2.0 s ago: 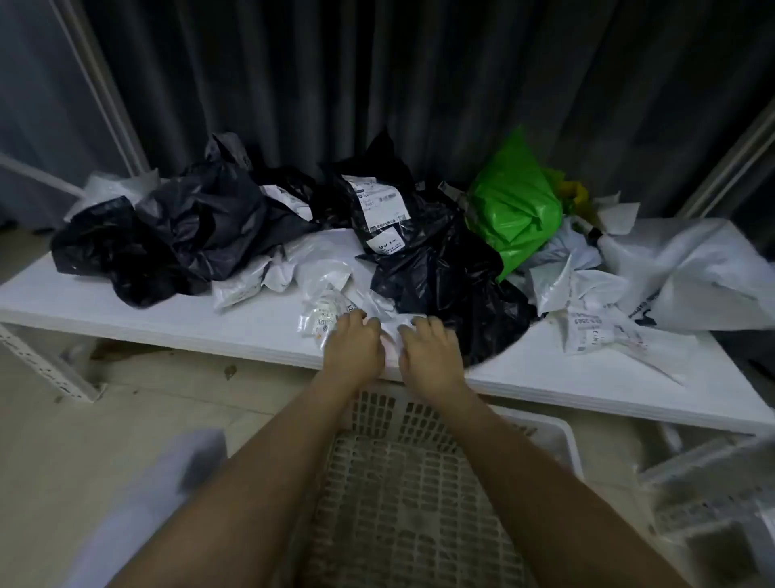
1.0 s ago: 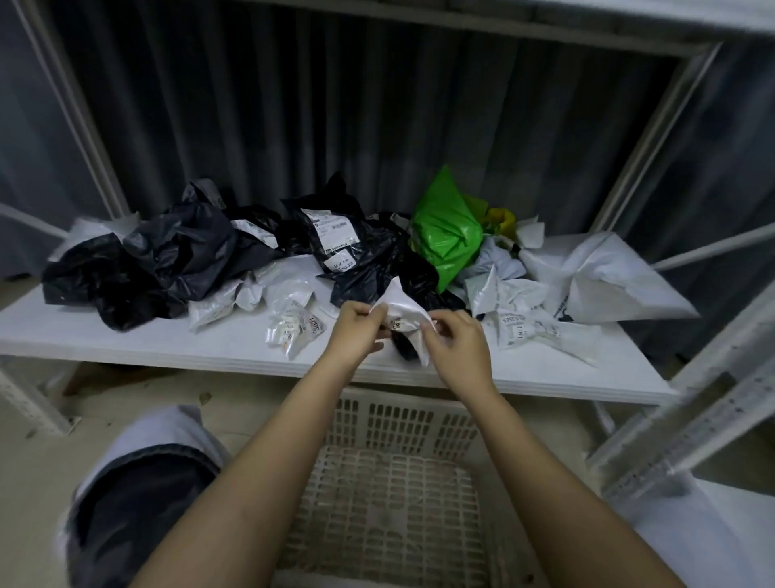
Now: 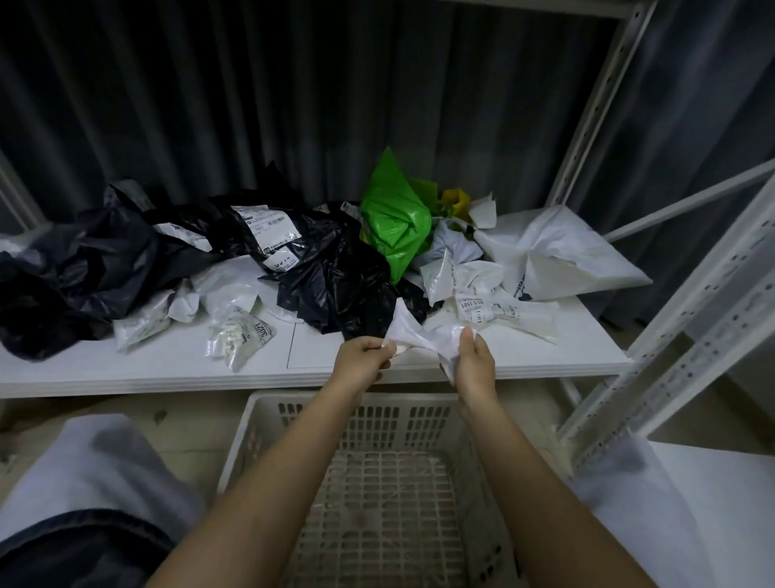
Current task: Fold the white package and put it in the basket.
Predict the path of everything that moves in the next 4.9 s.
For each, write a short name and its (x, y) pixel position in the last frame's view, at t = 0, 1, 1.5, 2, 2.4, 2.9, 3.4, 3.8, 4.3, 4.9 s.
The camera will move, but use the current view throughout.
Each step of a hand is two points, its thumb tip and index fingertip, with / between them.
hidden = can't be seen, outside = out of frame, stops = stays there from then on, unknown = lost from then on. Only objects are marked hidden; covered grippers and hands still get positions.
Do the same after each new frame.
small white package (label 3540): (425, 336) (428, 315) (398, 317) (415, 314) (409, 315) (411, 322) (414, 323) (424, 325) (416, 326) (416, 326)
small white package (label 3002): (438, 279) (438, 279) (438, 279) (438, 279) (438, 279) (438, 279) (438, 279) (425, 283) (423, 255) (415, 309)
crumpled glossy black package: (369, 297) (361, 292) (343, 287) (344, 295) stops
left hand: (394, 344)/(394, 348) (374, 330)/(382, 313) (357, 323)/(357, 309) (404, 342)/(401, 334) (410, 331)/(408, 313) (410, 339)/(405, 328) (409, 338)/(407, 318) (408, 330)/(406, 311) (394, 274)/(385, 263) (404, 302)/(399, 313)
right hand: (466, 328)/(456, 328) (458, 312)/(450, 326) (426, 314)/(428, 328) (437, 314)/(440, 312) (415, 329)/(417, 314) (414, 339)/(416, 320) (421, 339)/(419, 323) (453, 296)/(446, 286) (446, 267)/(446, 270) (437, 314)/(435, 314)

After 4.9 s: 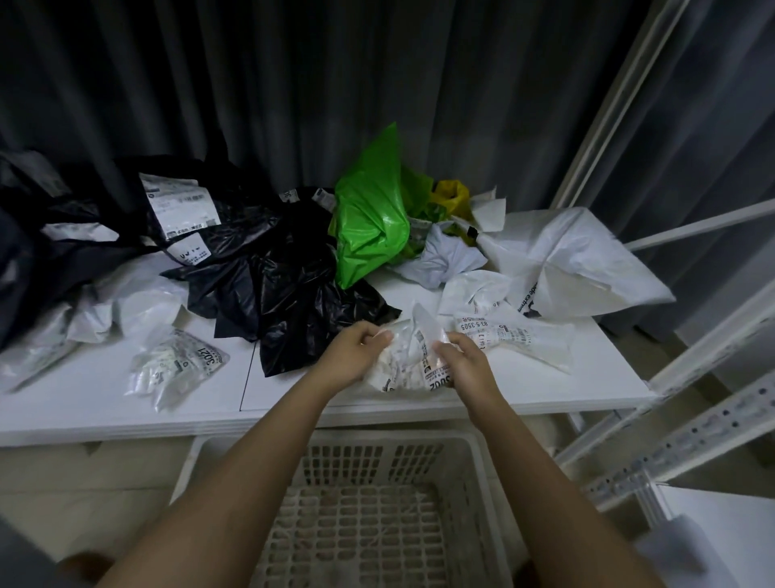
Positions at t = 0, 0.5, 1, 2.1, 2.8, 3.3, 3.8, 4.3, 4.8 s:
small white package (label 3002): (409, 355) (406, 354) (410, 354) (401, 349) (429, 354) (425, 362) (425, 362) hidden hidden
long white package (label 3505): (513, 335) (513, 335) (513, 335) (513, 335) (510, 336) (456, 313) (408, 355) stops
left hand: (392, 331)/(385, 346) (356, 325)/(351, 333) (395, 358)/(393, 337) (399, 363)/(395, 334) (401, 362)/(398, 326) (407, 326)/(411, 289) (381, 360)/(378, 327) (402, 364)/(395, 336) (403, 372)/(397, 339)
right hand: (433, 347)/(432, 347) (452, 353)/(448, 368) (455, 356)/(467, 349) (401, 367)/(406, 352) (507, 356)/(496, 330) (457, 320)/(444, 302) (401, 353)/(404, 338) (405, 361)/(404, 347) (406, 372)/(406, 342)

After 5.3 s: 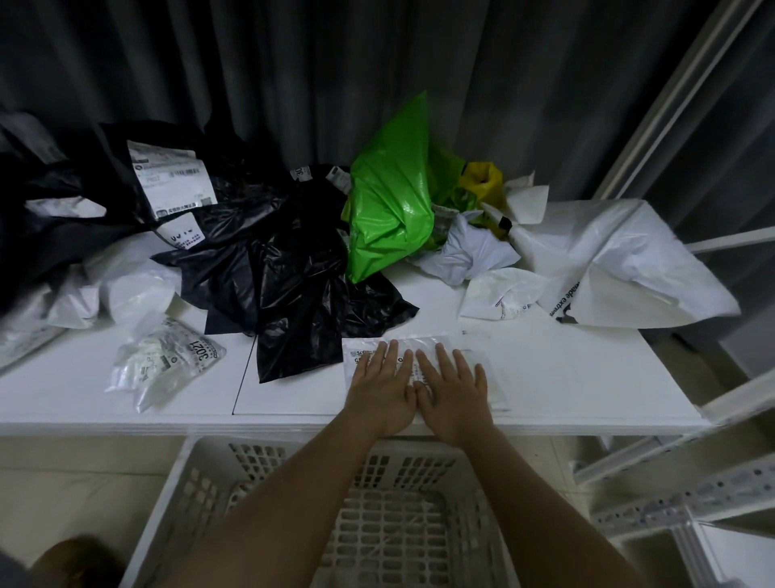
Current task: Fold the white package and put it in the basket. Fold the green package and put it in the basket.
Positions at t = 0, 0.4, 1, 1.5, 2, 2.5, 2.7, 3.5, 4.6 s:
small white package (label 3540): hidden hidden hidden hidden (420, 349) (395, 386) (368, 406) (307, 539) (312, 537)
small white package (label 3002): hidden (419, 441) (403, 439) (407, 461) hidden hidden hidden hidden hidden
long white package (label 3505): (420, 370) (422, 375) (414, 374) (418, 389) (422, 390) outside outside outside outside
left hand: (411, 380)/(408, 344) (403, 367)/(387, 332) (376, 382)/(368, 350) (382, 431)/(366, 360) (395, 395)/(344, 320) (366, 429)/(370, 402) (335, 474)/(334, 437) (223, 522)/(232, 523) (159, 395)/(166, 350)
right hand: (418, 382)/(420, 348) (435, 415)/(428, 357) (427, 421)/(420, 352) (432, 436)/(420, 380) (455, 407)/(452, 381) (380, 472)/(379, 419) (349, 486)/(360, 446) (287, 563)/(297, 544) (229, 420)/(225, 431)

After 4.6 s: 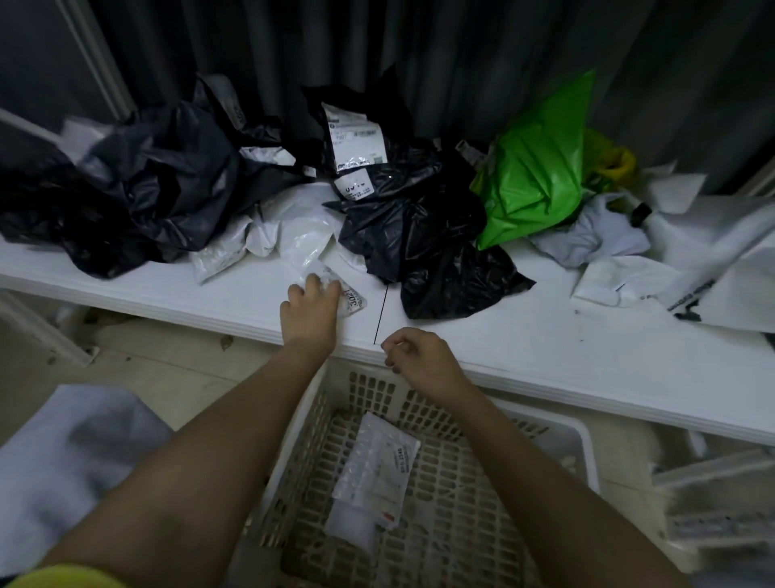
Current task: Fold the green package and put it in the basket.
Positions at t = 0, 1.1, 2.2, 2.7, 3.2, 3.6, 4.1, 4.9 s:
small clear-white package (label 3021): (334, 295) (589, 336) (544, 340) (539, 350) (525, 357) (529, 354) (534, 369) (351, 467)
left hand: (324, 316)/(330, 282) (544, 329)/(596, 295) (555, 363)/(563, 331) (530, 357)/(539, 326) (510, 362)/(521, 316) (531, 357)/(528, 325) (522, 368)/(517, 343) (356, 408)/(355, 409)
right hand: (386, 343)/(383, 352) (600, 334)/(613, 323) (556, 357)/(568, 329) (551, 367)/(568, 373) (547, 356)/(545, 327) (549, 358)/(551, 330) (552, 388)/(550, 382) (406, 468)/(420, 458)

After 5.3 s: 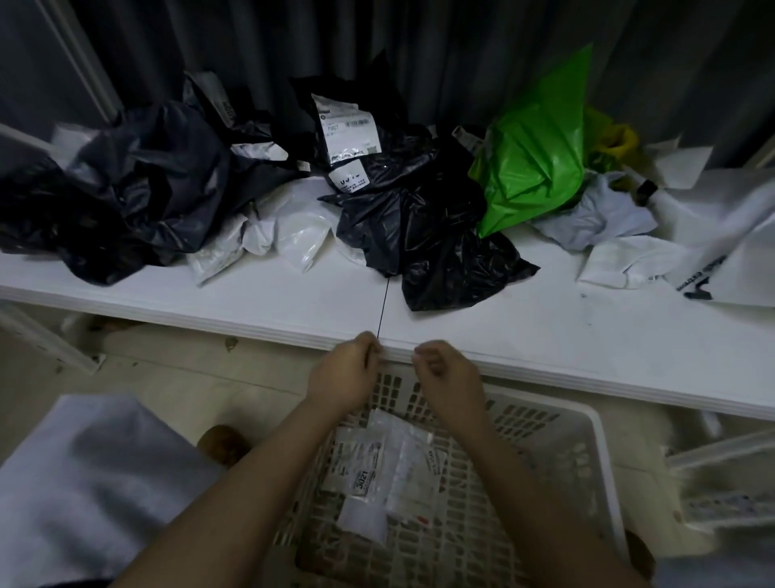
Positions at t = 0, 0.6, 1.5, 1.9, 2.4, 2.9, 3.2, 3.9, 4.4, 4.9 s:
bright green package: (535, 149) (535, 149) (575, 92) (598, 187) (572, 275) (543, 294) (547, 294) (575, 297) (576, 316) (565, 312)
left hand: (372, 347)/(378, 347) (391, 219)/(394, 211) (544, 142)/(515, 105) (634, 180)/(604, 124) (496, 161)/(520, 173) (502, 191)/(487, 195) (532, 235)/(539, 263) (553, 254)/(533, 242) (561, 291)/(537, 245) (575, 301)/(569, 265)
right hand: (415, 356)/(415, 353) (433, 229)/(432, 218) (623, 93)/(633, 83) (666, 120)/(670, 120) (686, 191)/(671, 246) (618, 295)/(612, 270) (628, 272)/(606, 272) (679, 288)/(656, 317) (659, 305)/(652, 331) (584, 293)/(585, 265)

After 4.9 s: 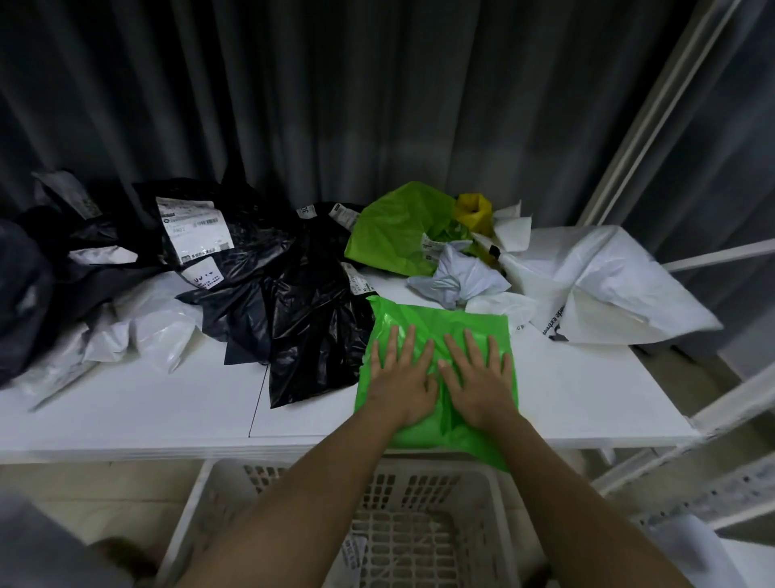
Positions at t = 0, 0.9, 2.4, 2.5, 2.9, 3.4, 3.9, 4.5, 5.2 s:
bright green package: (438, 377) (428, 385) (432, 389) (434, 389) (427, 394) (425, 400) stops
left hand: (437, 369)/(431, 333) (413, 383)/(406, 350) (366, 463)/(393, 402) (365, 459)/(387, 402) (353, 462)/(369, 405) (404, 399)/(399, 352) (414, 384)/(413, 338) (417, 390)/(411, 346) (414, 417)/(414, 375)
right hand: (440, 362)/(447, 330) (418, 384)/(431, 350) (458, 468)/(432, 398) (469, 462)/(432, 399) (474, 475)/(444, 412) (430, 396)/(433, 354) (412, 384)/(424, 338) (410, 386)/(423, 344) (416, 412)/(418, 373)

